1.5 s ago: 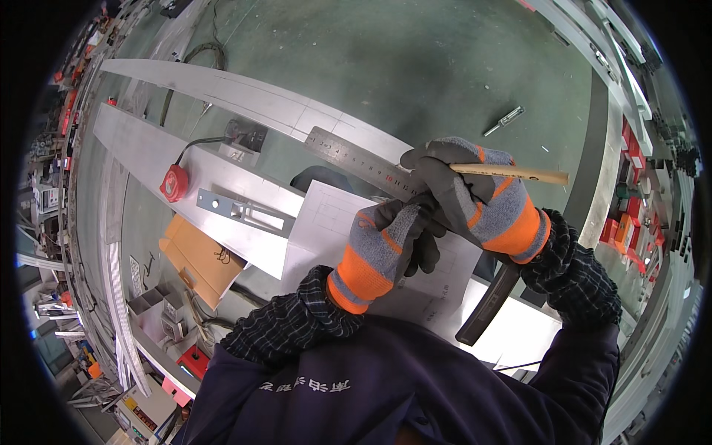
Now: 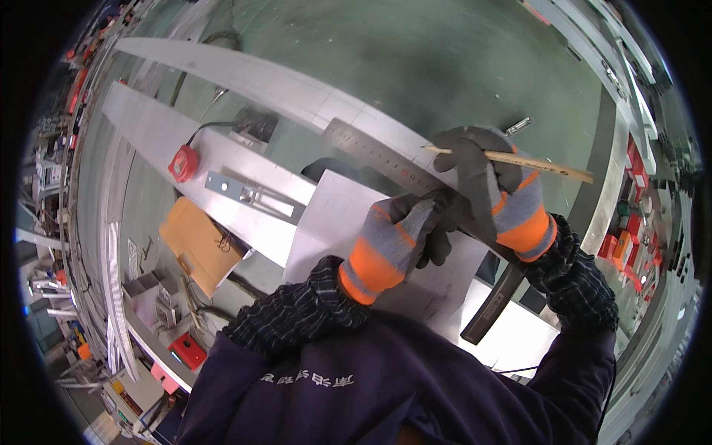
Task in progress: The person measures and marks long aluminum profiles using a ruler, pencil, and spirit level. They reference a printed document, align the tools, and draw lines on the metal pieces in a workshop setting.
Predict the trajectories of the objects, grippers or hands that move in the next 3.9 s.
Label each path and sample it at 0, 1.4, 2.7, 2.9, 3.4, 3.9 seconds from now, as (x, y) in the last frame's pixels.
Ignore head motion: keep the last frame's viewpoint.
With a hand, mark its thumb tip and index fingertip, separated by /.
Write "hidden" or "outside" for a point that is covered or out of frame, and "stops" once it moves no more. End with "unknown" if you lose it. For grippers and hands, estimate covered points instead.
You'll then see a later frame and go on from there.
steel L-shaped square ruler: (428, 187) (439, 177) (390, 368) (389, 380) (390, 381) (394, 360)
wooden pencil: (512, 159) (524, 135) (526, 108) (529, 109) (531, 116) (531, 115)
left hand: (434, 197)/(450, 217) (450, 194)/(462, 218) (412, 389)/(422, 377) (413, 398)/(423, 387) (407, 401)/(428, 382) (415, 372)/(423, 365)
right hand: (454, 172)/(448, 139) (493, 134)/(469, 119) (482, 111)/(455, 105) (492, 112)/(462, 104) (495, 107)/(469, 117) (494, 103)/(469, 118)

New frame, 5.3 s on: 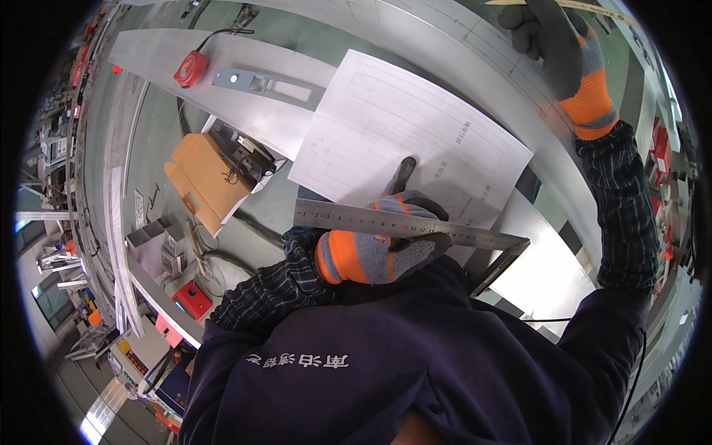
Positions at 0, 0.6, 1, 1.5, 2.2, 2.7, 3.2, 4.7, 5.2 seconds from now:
steel L-shaped square ruler: (421, 228) (419, 233) (419, 255) (420, 252) (390, 161) (278, 79) (505, 121) (546, 107) (543, 104)
wooden pencil: (570, 3) (571, 5) hidden hidden (574, 10) hidden (584, 264) (603, 224) (606, 213)
left hand: (423, 250)/(439, 225) (424, 255)/(436, 233) (430, 276)/(438, 262) (430, 277)/(444, 257) (335, 169)/(378, 171) (228, 63)/(280, 50) (486, 86)/(500, 101) (572, 192)/(568, 161) (529, 142)/(544, 87)

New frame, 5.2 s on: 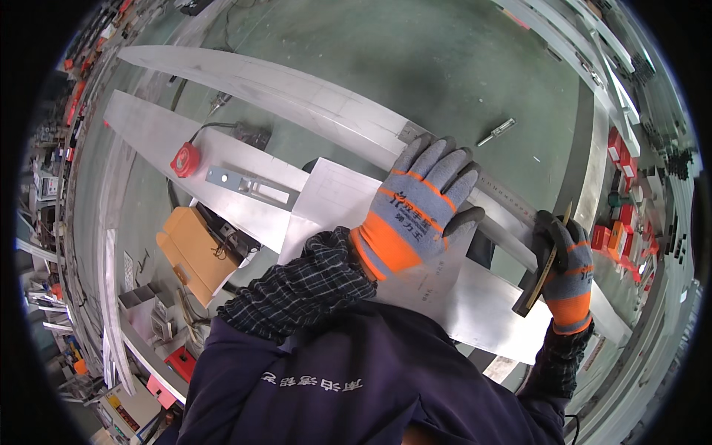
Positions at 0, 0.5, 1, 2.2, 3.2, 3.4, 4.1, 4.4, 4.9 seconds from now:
wooden pencil: (551, 258) (552, 261) (549, 259) (550, 261) (551, 264) (552, 264) (547, 264) (547, 264) (536, 302)
left hand: (468, 220)/(476, 172) (467, 220)/(476, 172) (465, 215)/(467, 172) (461, 217)/(468, 174) (466, 216)/(476, 169) (468, 217)/(476, 169) (467, 216)/(470, 171) (456, 215)/(468, 170) (453, 213)/(468, 169)
right hand: (543, 246)/(548, 220) (547, 251)/(548, 222) (544, 249)/(543, 216) (548, 251)/(550, 221) (546, 250)/(547, 222) (547, 247)/(547, 222) (544, 257)/(545, 221) (544, 258)/(548, 221) (528, 272)/(526, 245)

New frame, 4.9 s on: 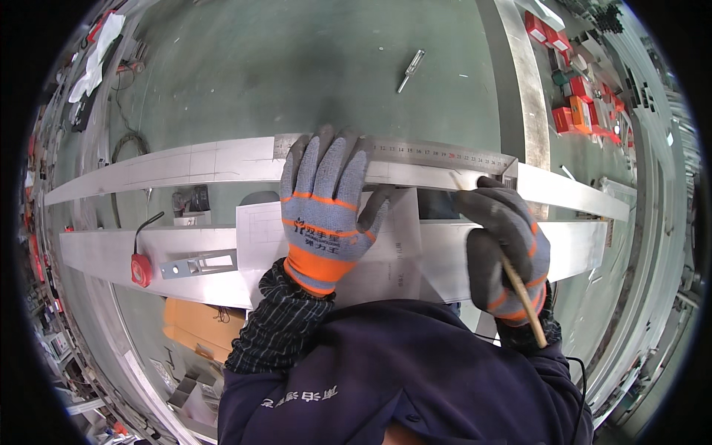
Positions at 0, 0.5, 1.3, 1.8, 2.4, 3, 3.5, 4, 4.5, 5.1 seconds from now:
wooden pencil: (504, 261) (454, 241) (448, 236) (446, 235) (448, 236) (449, 236) (450, 238) (449, 237) (450, 238) (526, 242)
right hand: (480, 233)/(466, 201) (429, 204)/(423, 193) (423, 203)/(417, 188) (422, 203)/(414, 187) (423, 204)/(417, 189) (425, 202)/(417, 189) (425, 202)/(419, 191) (425, 204)/(418, 191) (424, 205)/(418, 193) (495, 200)/(498, 169)

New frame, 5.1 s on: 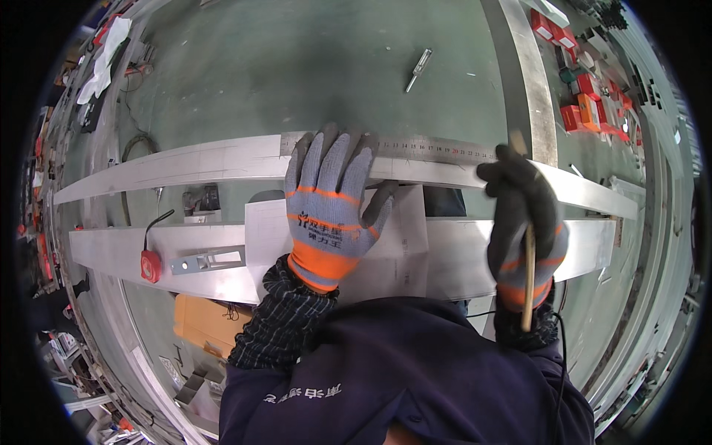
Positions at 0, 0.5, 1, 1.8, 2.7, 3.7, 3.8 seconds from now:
wooden pencil: (530, 236) (516, 182) (532, 190) (530, 190) stops
left hand: (381, 192)/(368, 148) (323, 158)/(317, 125) (338, 158)/(335, 129) stops
right hand: (498, 194)/(501, 162) (500, 173)/(499, 137) (517, 173)/(514, 139) (516, 174)/(514, 139) (517, 174)/(513, 140) (523, 177)/(513, 137) (523, 176)/(513, 137)

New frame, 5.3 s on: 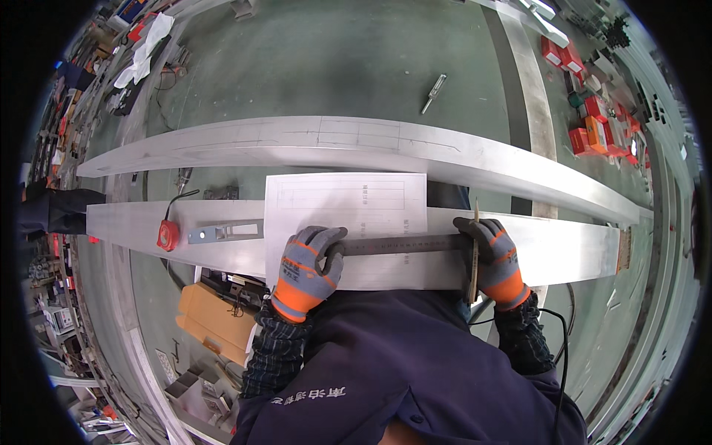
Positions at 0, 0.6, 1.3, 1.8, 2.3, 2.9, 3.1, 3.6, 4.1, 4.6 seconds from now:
wooden pencil: (475, 254) (464, 243) (466, 240) (467, 238) (469, 248) (470, 187) (470, 188) (468, 188) (469, 190) (486, 223)
left hand: (335, 251)/(343, 234) (343, 256)/(347, 239) stops
right hand: (467, 247)/(459, 223) (453, 241)/(449, 216) (456, 236)/(451, 215) (457, 235)/(451, 214) (457, 243)/(453, 223) (436, 168)/(432, 157) (436, 171)/(432, 157) (436, 169)/(431, 158) (438, 172)/(432, 160) (464, 205)/(454, 194)

